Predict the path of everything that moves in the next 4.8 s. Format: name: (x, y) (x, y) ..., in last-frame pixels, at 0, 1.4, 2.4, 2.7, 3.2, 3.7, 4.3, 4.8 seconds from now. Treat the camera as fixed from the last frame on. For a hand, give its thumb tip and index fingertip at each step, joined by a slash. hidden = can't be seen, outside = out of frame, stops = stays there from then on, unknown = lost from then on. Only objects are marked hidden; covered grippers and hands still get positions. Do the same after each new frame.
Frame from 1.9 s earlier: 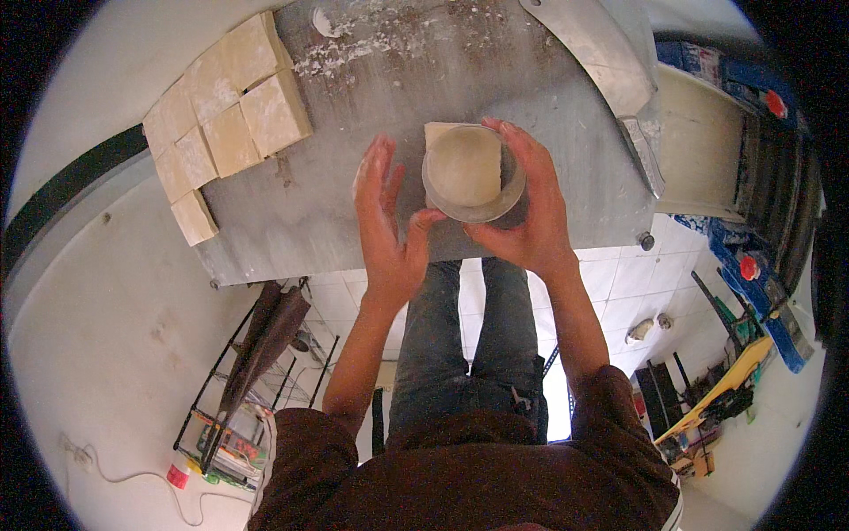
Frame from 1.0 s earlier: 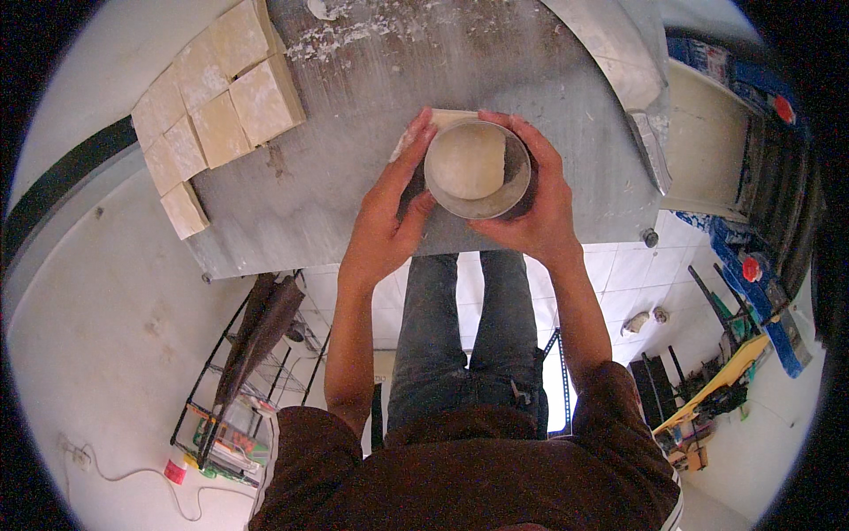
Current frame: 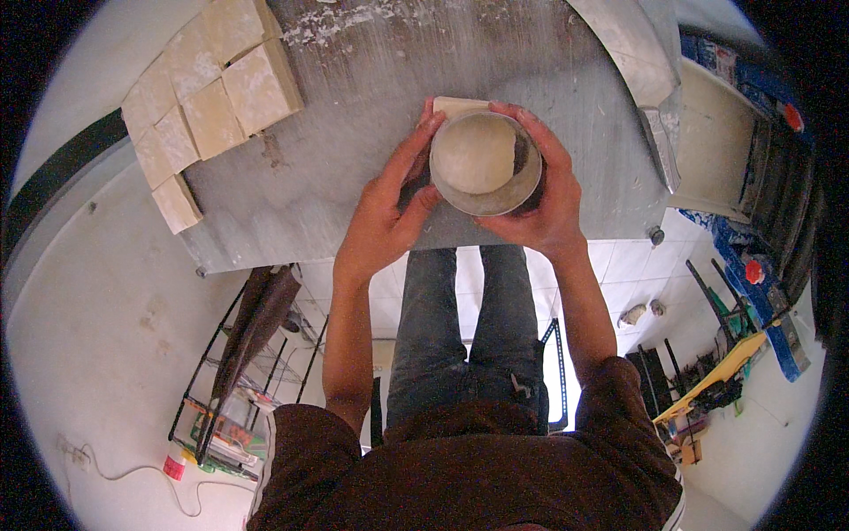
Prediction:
round metal ring cutter: (486, 163) (483, 162) (481, 162) (481, 162) (481, 162) (456, 172) stops
steel cleaver: (637, 53) (637, 53) (637, 53) (617, 42) (589, 154) (589, 113) (598, 106) (597, 107)
left hand: (438, 190)/(436, 119) (447, 193)/(435, 117) (436, 234)/(369, 91) (505, 219)/(446, 94) (512, 218)/(447, 94) (447, 210)/(398, 106) unknown
right hand: (468, 208)/(516, 113) (473, 201)/(506, 116) (612, 154)/(666, 123) (624, 134)/(648, 95) (592, 234)/(589, 184) (599, 220)/(599, 186) (604, 213)/(605, 187) (603, 213)/(606, 187)

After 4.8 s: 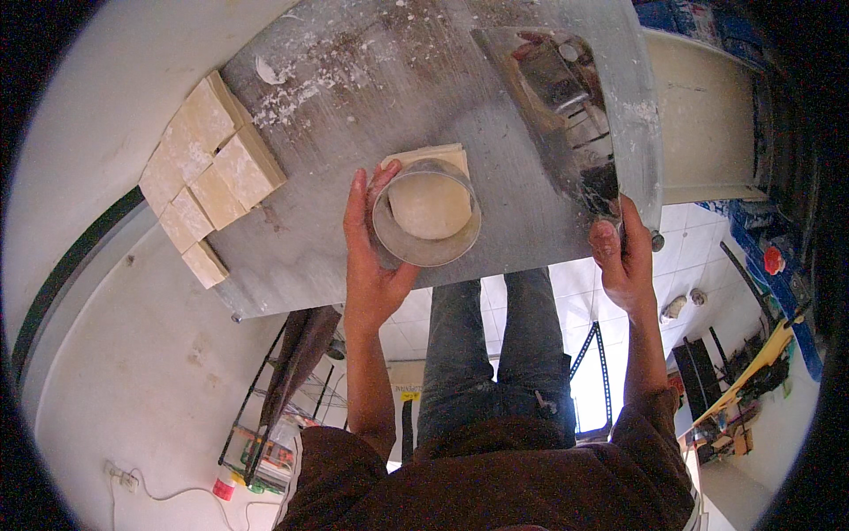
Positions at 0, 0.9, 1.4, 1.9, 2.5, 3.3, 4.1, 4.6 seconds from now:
round metal ring cutter: (427, 214) (427, 214) (437, 223) (434, 221) (434, 219) (436, 212) (438, 205) (406, 229)
stack of dough sheets: (428, 190) (437, 196) (437, 196) (437, 196) (437, 196) (437, 196) (437, 196) (421, 213)
steel cleaver: (561, 117) (498, 175) (463, 190) (437, 171) (473, 187) (440, 154) (522, 202) (527, 205)
pile of triangular dough scraps: hidden hidden hidden hidden (455, 137) (453, 140) (452, 131) (512, 70)
left hand: (431, 243)/(356, 171) (468, 272)/(334, 183) (475, 233)/(383, 173) (470, 232)/(380, 173) (469, 229)/(383, 167) (478, 225)/(391, 160) (477, 223)/(385, 156) (329, 245)/(352, 203)
right hand: (596, 226)/(599, 195) (559, 283)/(554, 234) (555, 288)/(545, 238) (534, 272)/(521, 216) (540, 285)/(535, 229) (528, 251)/(520, 209) (579, 271)/(572, 233) (561, 315)/(564, 275)

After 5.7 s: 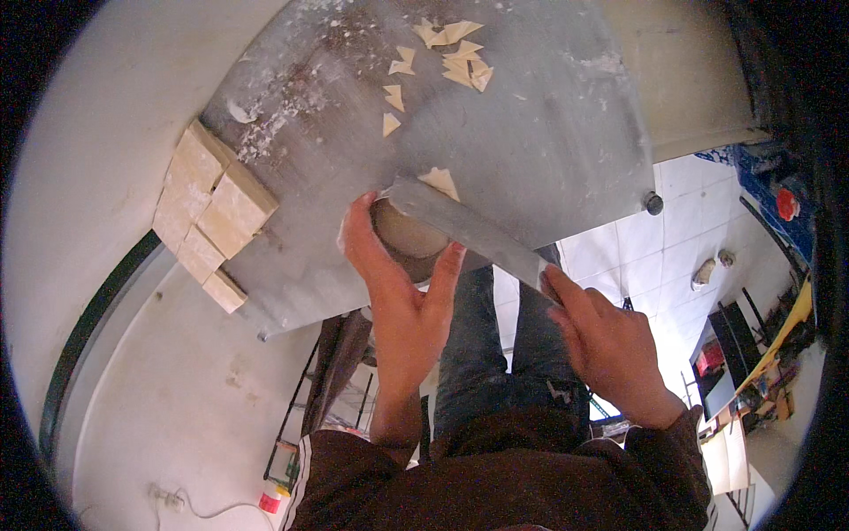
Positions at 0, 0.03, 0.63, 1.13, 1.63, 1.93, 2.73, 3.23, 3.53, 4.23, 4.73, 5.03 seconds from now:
steel cleaver: (468, 230) (464, 228) (421, 195) (409, 182) (437, 129) (519, 154) (516, 192) (501, 194) (506, 191) (511, 186) (511, 182) (508, 203)
pile of triangular dough scraps: (458, 56) (458, 56) (458, 56) (458, 56) (440, 67) stops
right hand: (555, 314)/(543, 267) (558, 316)/(545, 270) (523, 272)/(514, 237) (506, 253)/(500, 216) (521, 220)/(517, 178) (581, 233)/(578, 188) (577, 286)/(574, 246) (569, 296)/(565, 258) (572, 295)/(568, 259) (574, 293)/(571, 254) (575, 291)/(572, 254) (567, 315)/(564, 280)

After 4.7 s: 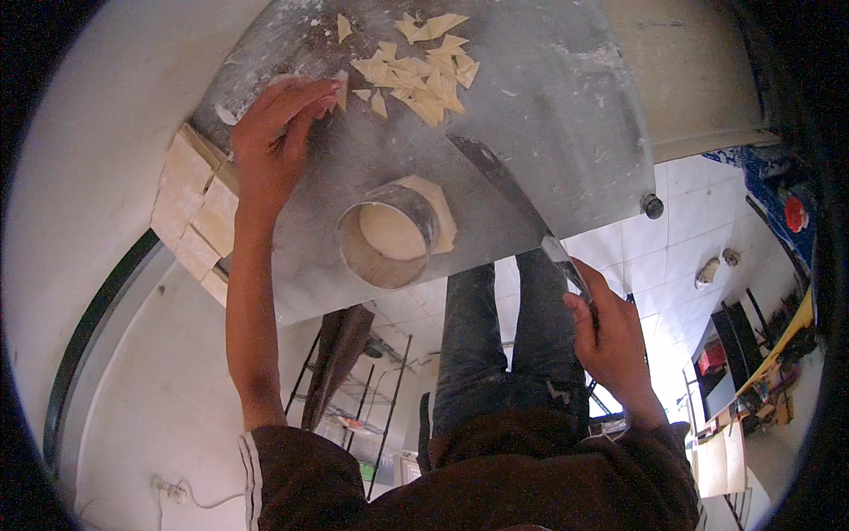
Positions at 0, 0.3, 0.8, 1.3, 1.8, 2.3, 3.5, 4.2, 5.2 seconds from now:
round metal ring cutter: (387, 238) (387, 238) (380, 244) (375, 246) (355, 256) (366, 261) (369, 252) (374, 250) (367, 246)
stack of dough sheets: (406, 218) (406, 218) (402, 223) (396, 222) (380, 235) (380, 235) (380, 235) (380, 235) (381, 226)
steel cleaver: (504, 186) (501, 206) (477, 237) (459, 171) (418, 222) (395, 219) (408, 215) (399, 201) (479, 211)
left hand: (318, 110)/(336, 90) (321, 187)/(344, 163) (353, 266)/(352, 217) (369, 272)/(342, 247) (405, 255)/(332, 205) (408, 259)/(339, 215) (410, 253)/(342, 210) (414, 249)/(347, 206) (265, 235)/(328, 179)
right hand: (568, 300)/(567, 261) (559, 324)/(558, 287) (520, 337)/(522, 299) (534, 284)/(524, 228) (507, 331)/(502, 271) (488, 322)/(481, 263) (496, 311)/(491, 266) (494, 289)/(490, 252) (540, 312)/(541, 277)

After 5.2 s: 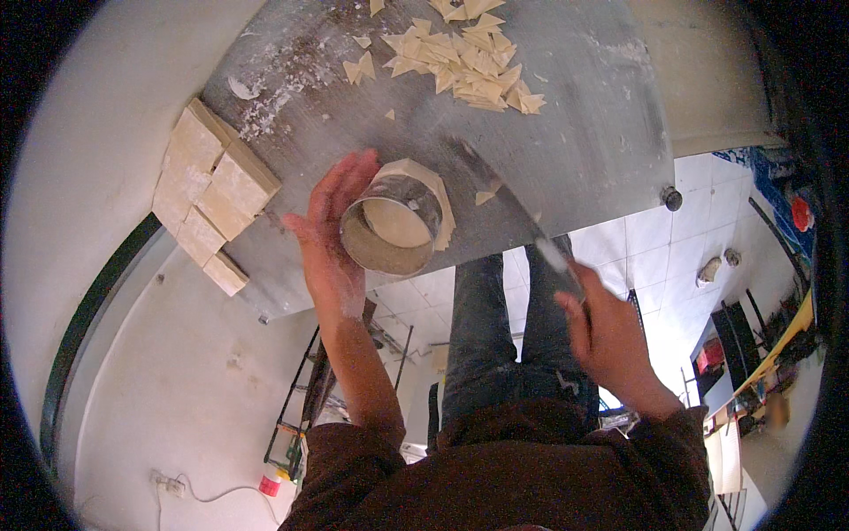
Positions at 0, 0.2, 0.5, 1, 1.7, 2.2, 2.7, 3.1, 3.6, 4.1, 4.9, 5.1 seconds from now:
round metal ring cutter: (391, 227) (389, 228) (357, 241) (371, 226) (378, 233) (376, 233) (375, 228) stops
stack of dough sheets: (406, 207) (404, 208) (378, 217) (364, 208) stops
steel cleaver: (501, 196) (482, 225) (432, 210) (411, 171) (363, 191) (348, 190) (345, 186) (360, 183) (362, 179) (477, 111) (480, 153) (421, 180)
pile of triangular dough scraps: (464, 58) (464, 58) (464, 58) (464, 58) (464, 58) (464, 58) (464, 58) (464, 58) (464, 58) (447, 47) stops
left hand: (282, 212)/(347, 158) (285, 233)/(357, 166) (282, 290)/(321, 222) (369, 258)/(300, 241) (418, 221)/(330, 205) (414, 219)/(332, 203) (414, 216)/(326, 204) (412, 216)/(328, 201) (413, 216)/(327, 201) (322, 218)/(313, 195) (307, 103)/(305, 120) (283, 168)/(300, 152)
right hand: (562, 299)/(562, 264) (536, 332)/(540, 297) (499, 293)/(496, 259) (540, 254)/(522, 201) (509, 237)/(485, 197) (495, 218)/(469, 189) (496, 206)/(465, 185) (492, 203)/(482, 182) (487, 196)/(487, 174) (574, 202)/(566, 158) (561, 246)/(557, 203) (531, 265)/(520, 219)

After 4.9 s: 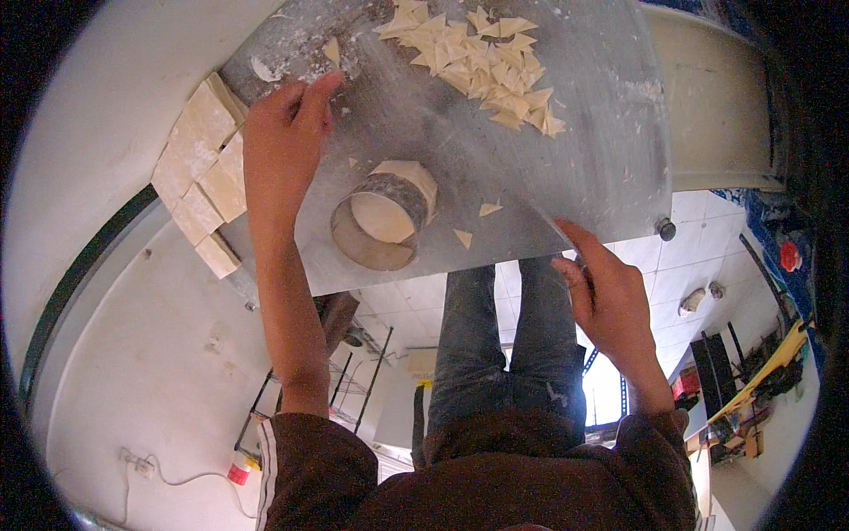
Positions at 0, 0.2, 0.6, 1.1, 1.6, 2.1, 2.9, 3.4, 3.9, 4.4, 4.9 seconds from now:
round metal ring cutter: (378, 223) (378, 223) (385, 242) (383, 233) (383, 225) (378, 220) (371, 238) (373, 241) (372, 237) (372, 231) (376, 221)
steel cleaver: (491, 166) (432, 185) (411, 212) (401, 196) (414, 186) (423, 171) (399, 214) (361, 192) (380, 197) (384, 191) (400, 165)
left hand: (328, 93)/(322, 110) (295, 155)/(313, 142) (421, 245)/(341, 197) (424, 236)/(341, 198) (423, 230)/(342, 187) (388, 226)/(329, 184) (407, 249)/(331, 198) (404, 243)/(332, 197) (404, 242)/(329, 195) (403, 237)/(330, 190) (408, 233)/(334, 181)
right hand: (557, 263)/(558, 223) (527, 279)/(523, 233) (508, 288)/(503, 236) (505, 267)/(495, 217) (505, 259)/(501, 214) (501, 252)/(500, 213) (482, 308)/(485, 255) (458, 279)/(457, 226) (461, 284)/(464, 234) (465, 281)/(467, 232) (484, 255)/(489, 210)

